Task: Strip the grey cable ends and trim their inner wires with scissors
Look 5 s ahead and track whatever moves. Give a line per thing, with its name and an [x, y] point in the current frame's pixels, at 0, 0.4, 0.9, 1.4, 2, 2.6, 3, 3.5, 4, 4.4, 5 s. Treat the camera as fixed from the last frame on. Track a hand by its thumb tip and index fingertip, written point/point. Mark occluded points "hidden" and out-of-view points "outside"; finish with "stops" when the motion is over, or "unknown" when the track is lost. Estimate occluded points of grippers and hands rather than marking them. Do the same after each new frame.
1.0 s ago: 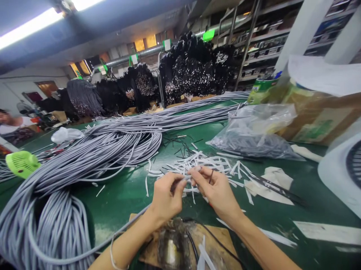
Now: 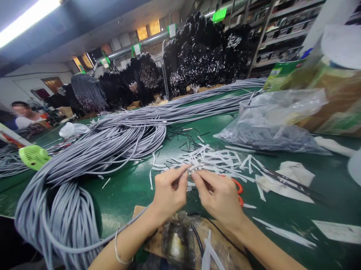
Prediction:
grey cable: [143, 212] [142, 205] [144, 202] [144, 201] [143, 200] [143, 202] [137, 214] [139, 211] [136, 200] [138, 210] [137, 218]
left hand: [186, 174]/[191, 167] [180, 170]/[184, 166] [183, 173]/[186, 167] [183, 172]/[186, 167] [185, 176]/[189, 168] [186, 176]/[189, 169] [176, 165]/[183, 169] [180, 171]/[185, 171] [176, 170]/[180, 170] [178, 171]/[184, 172] [181, 172]/[185, 177]
right hand: [195, 172]/[193, 183] [192, 173]/[188, 178] [195, 171]/[192, 175] [197, 172]/[194, 178] [196, 173]/[193, 181] [195, 172]/[192, 179] [192, 170]/[189, 176] [190, 172]/[187, 178] [183, 189]/[178, 193] [192, 170]/[190, 175] [189, 177]/[186, 183]

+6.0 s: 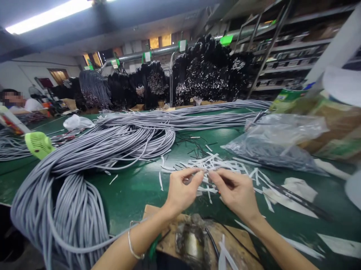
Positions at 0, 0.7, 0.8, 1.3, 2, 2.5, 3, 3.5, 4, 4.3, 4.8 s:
grey cable: [200, 174] [204, 173] [204, 174] [209, 175] [202, 170] [203, 174] [196, 172] [205, 178] [204, 191] [203, 185] [215, 186]
thin dark metal pick: hidden hidden hidden hidden hidden hidden hidden hidden [240, 176] [239, 172] [225, 171]
left hand: [204, 173]/[206, 175] [211, 172]/[204, 171] [211, 173]/[203, 180] [215, 175]/[206, 190] [207, 169]/[204, 175] [208, 174]/[205, 176] [200, 174]/[199, 174] [214, 181]/[206, 184] [212, 179]/[214, 186] [207, 167]/[207, 183] [221, 184]/[217, 195]
right hand: [210, 171]/[213, 185] [209, 172]/[205, 173] [211, 174]/[207, 174] [213, 177]/[202, 160] [221, 166]/[219, 169] [213, 174]/[214, 189] [235, 167]/[231, 176] [213, 173]/[218, 186] [221, 168]/[220, 171] [225, 172]/[225, 185] [226, 174]/[206, 180]

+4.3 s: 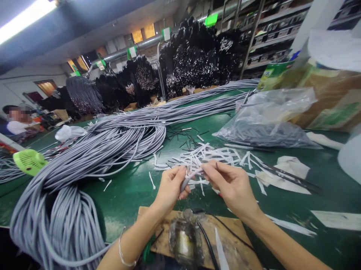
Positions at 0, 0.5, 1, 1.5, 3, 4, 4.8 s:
grey cable: [184, 183] [196, 181] [193, 179] [192, 175] [183, 179] [180, 169] [193, 178]
thin dark metal pick: [217, 165] [205, 165] [214, 159] [223, 153] hidden hidden hidden
left hand: [187, 164]/[191, 179] [200, 180]/[201, 190] [196, 177]/[194, 183] [193, 177]/[195, 179] [189, 177]/[193, 173] [178, 158]/[184, 169] [194, 173]/[190, 188]
right hand: [202, 167]/[206, 180] [203, 169]/[190, 175] [203, 172]/[204, 183] [213, 154]/[213, 163] [196, 171]/[200, 181] [186, 176]/[194, 176] [194, 175]/[185, 161]

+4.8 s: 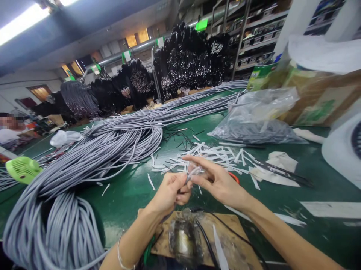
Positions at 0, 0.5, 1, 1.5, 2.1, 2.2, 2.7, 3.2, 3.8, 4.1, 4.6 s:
grey cable: [189, 177] [189, 175] [192, 183] [149, 203] [144, 216] [145, 216] [185, 177] [184, 174] [146, 203] [183, 173] [178, 173]
thin dark metal pick: hidden hidden [220, 169] [217, 178] [214, 188] [215, 185] [204, 173] [206, 175] [208, 177] [206, 181] [204, 188]
left hand: [190, 172]/[187, 187] [189, 174]/[188, 186] [193, 178]/[184, 193] [189, 185]/[194, 188] [189, 179]/[193, 186] [189, 179]/[193, 186] [186, 175]/[184, 167] [185, 172]/[185, 177] [190, 184]/[192, 187] [182, 171]/[183, 184] [180, 176]/[183, 172]
right hand: [190, 174]/[182, 161] [190, 175]/[193, 176] [194, 174]/[195, 177] [191, 171]/[197, 177] [194, 172]/[196, 180] [193, 171]/[198, 180] [182, 173]/[192, 185] [195, 171]/[190, 171] [195, 167]/[208, 183] [194, 170]/[188, 168] [189, 175]/[192, 188]

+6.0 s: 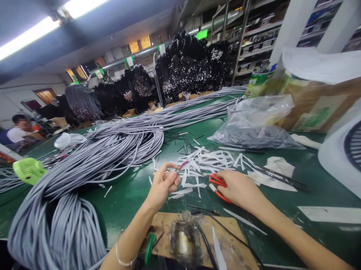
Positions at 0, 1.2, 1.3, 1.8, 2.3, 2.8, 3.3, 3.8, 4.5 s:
grey cable: [177, 171] [176, 179] [177, 179] [178, 174] [184, 175] [178, 172] [171, 174] stops
red-handled scissors: [217, 186] [198, 190] [199, 189] [207, 174] [206, 178] [203, 176] [204, 178] [194, 188] [197, 189]
left hand: [179, 170]/[176, 168] [173, 178]/[177, 197] [175, 180]/[180, 200] [176, 175]/[179, 164] [185, 177]/[188, 181] [180, 170]/[178, 172] [174, 179]/[172, 178] [169, 180]/[176, 192] [177, 176]/[171, 166]
right hand: [223, 183]/[219, 183] [185, 183]/[196, 187] [186, 183]/[197, 189] [189, 175]/[200, 179] [187, 175]/[199, 179] [184, 174]/[194, 177] [189, 174]/[200, 179] [183, 181]/[196, 189] [187, 176]/[201, 190]

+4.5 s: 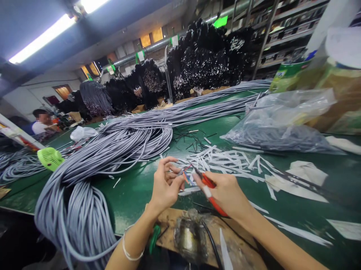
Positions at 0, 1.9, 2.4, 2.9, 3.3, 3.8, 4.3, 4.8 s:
red-handled scissors: [206, 187] [199, 196] [199, 195] [200, 193] [205, 194] [209, 183] stops
thin dark metal pick: [206, 207] hidden hidden hidden hidden hidden hidden [243, 167]
grey cable: hidden hidden hidden hidden [82, 178] [93, 179] [109, 180] [145, 213]
right hand: [195, 174]/[210, 189] [198, 193]/[200, 195] [198, 193]/[200, 192] [198, 187]/[202, 194] [199, 183]/[200, 188] [212, 204]/[206, 207] [201, 176]/[192, 179] [212, 161]/[207, 167]

